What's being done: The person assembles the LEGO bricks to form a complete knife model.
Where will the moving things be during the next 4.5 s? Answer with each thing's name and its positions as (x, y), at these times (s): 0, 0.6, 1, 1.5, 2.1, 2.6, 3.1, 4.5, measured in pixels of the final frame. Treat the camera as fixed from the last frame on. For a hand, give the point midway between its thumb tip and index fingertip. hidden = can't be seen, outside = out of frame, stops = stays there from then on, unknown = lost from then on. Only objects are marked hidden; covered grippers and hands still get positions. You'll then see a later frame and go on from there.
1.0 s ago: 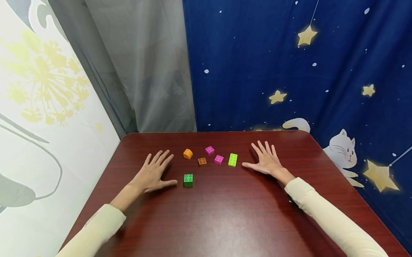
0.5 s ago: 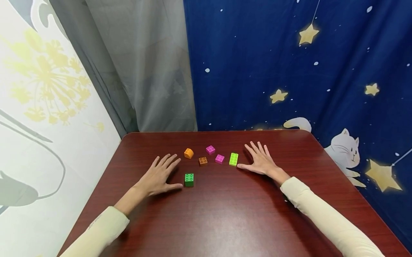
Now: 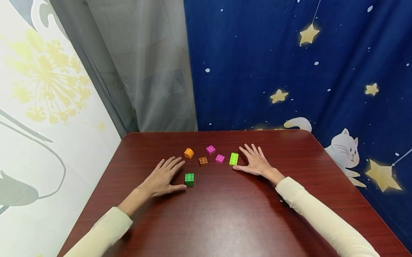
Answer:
lime green long brick: (234, 159) (234, 159) (234, 159) (235, 159) (236, 162) (237, 164) (233, 164) (197, 171)
left hand: (181, 174) (186, 176) (187, 179) stops
right hand: (233, 157) (230, 158) (228, 158) (229, 160) (233, 162) (231, 164) (228, 165) (192, 173)

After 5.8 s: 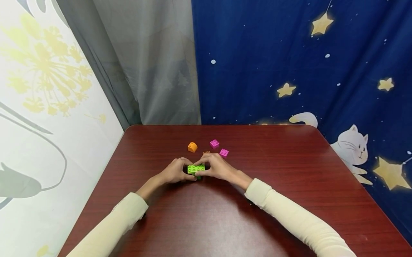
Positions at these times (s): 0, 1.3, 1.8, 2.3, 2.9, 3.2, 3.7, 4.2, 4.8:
pink square brick: (224, 153) (224, 153) (224, 153) (224, 153) (224, 152) (223, 154) (222, 156) (216, 158) (204, 160)
right hand: (190, 171) (201, 169) (215, 161) (221, 153) (218, 153) (218, 155) (217, 157) (210, 159) (199, 162)

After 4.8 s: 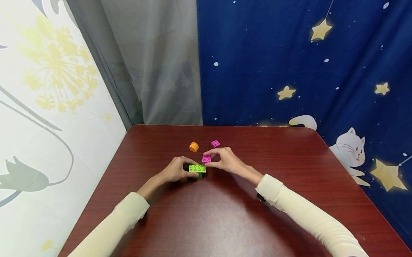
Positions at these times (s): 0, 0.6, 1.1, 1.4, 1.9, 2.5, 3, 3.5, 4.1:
pink square brick: (207, 159) (199, 164) stops
right hand: (201, 161) (193, 165) (192, 166) (191, 166) (191, 167) (204, 162) (208, 155) (205, 154) (203, 156)

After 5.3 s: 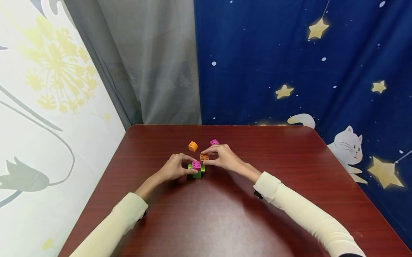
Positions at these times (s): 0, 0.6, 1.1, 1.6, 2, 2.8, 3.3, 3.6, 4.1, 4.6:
brown square brick: (204, 158) (198, 161) stops
right hand: (198, 159) (192, 162) (191, 163) (191, 164) (191, 165) (207, 158) (212, 152) (213, 147) (212, 143) (211, 146)

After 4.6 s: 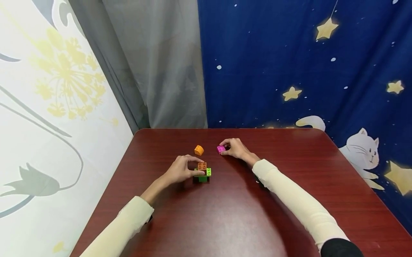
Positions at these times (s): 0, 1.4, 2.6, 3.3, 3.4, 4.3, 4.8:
pink square brick: (221, 149) (221, 158) (204, 165) stops
right hand: (217, 150) (214, 159) (197, 166) (197, 166) (197, 166) (197, 167) (200, 166)

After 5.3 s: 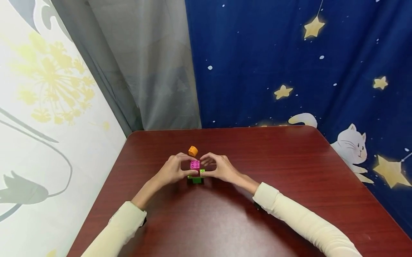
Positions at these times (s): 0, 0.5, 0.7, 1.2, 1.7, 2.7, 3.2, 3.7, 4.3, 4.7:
orange curved brick: (193, 151) (193, 151) (193, 151) (193, 150) (195, 153) (208, 157) (202, 153) (193, 156) stops
right hand: (197, 168) (201, 160) (198, 156) (189, 150) (190, 153) (203, 157) (198, 153) (188, 157) (186, 158) (185, 158)

